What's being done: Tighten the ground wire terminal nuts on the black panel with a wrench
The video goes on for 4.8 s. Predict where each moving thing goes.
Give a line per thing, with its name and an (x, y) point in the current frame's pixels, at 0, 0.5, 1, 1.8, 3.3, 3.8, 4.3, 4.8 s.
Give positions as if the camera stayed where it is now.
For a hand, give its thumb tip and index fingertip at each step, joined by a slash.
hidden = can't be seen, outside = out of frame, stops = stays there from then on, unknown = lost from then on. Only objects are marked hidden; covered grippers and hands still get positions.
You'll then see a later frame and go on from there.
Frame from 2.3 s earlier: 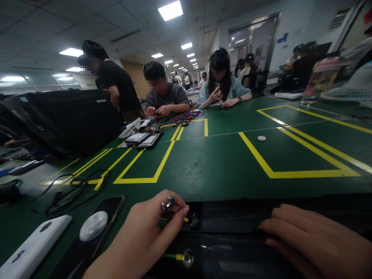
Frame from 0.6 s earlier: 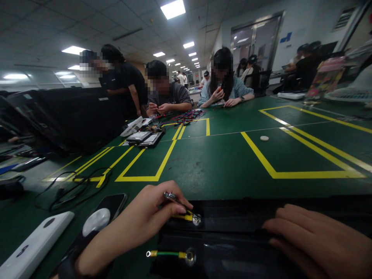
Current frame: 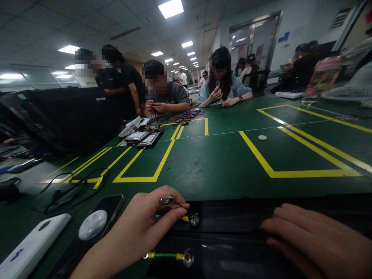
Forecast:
small metal socket wrench: (174, 205) (172, 206) (176, 206) (173, 197) (175, 206) (168, 196) (174, 204) (175, 203)
left hand: (179, 203)/(186, 209) (178, 204)/(184, 212) (182, 207)/(185, 214) (180, 195)/(184, 201) (179, 205)/(186, 212) (178, 196)/(178, 198) (179, 204)/(189, 211) (180, 203)/(186, 213)
right hand: (262, 249)/(251, 224) (278, 238)/(260, 233) (274, 237)/(257, 229) (277, 238)/(261, 229) (269, 237)/(257, 231) (273, 237)/(258, 230) stops

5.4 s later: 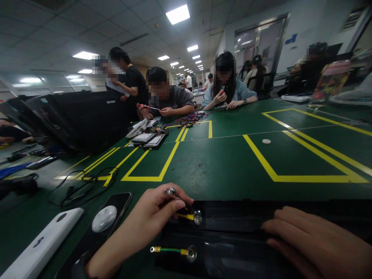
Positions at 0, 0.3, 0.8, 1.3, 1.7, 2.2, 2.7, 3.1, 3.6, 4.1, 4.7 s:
small metal socket wrench: (178, 198) (176, 201) (179, 206) (175, 201) (179, 202) (180, 205) (180, 200) (180, 197) (180, 206) (181, 211) (181, 205)
left hand: (184, 196)/(187, 202) (182, 200)/(183, 202) (182, 206)/(189, 212) (181, 199)/(187, 205) (184, 200)/(191, 209) (185, 203)/(192, 214) (185, 199)/(191, 208) (186, 196)/(187, 201) (183, 205)/(188, 211) (183, 211)/(190, 212) (188, 203)/(189, 210)
right hand: (276, 241)/(259, 232) (273, 238)/(260, 233) (272, 240)/(260, 233) (266, 244)/(256, 228) (266, 246)/(255, 228) (270, 241)/(257, 231) (273, 239)/(258, 231) (271, 241)/(259, 232) (276, 240)/(261, 234) (272, 239)/(258, 233) (274, 242)/(259, 233)

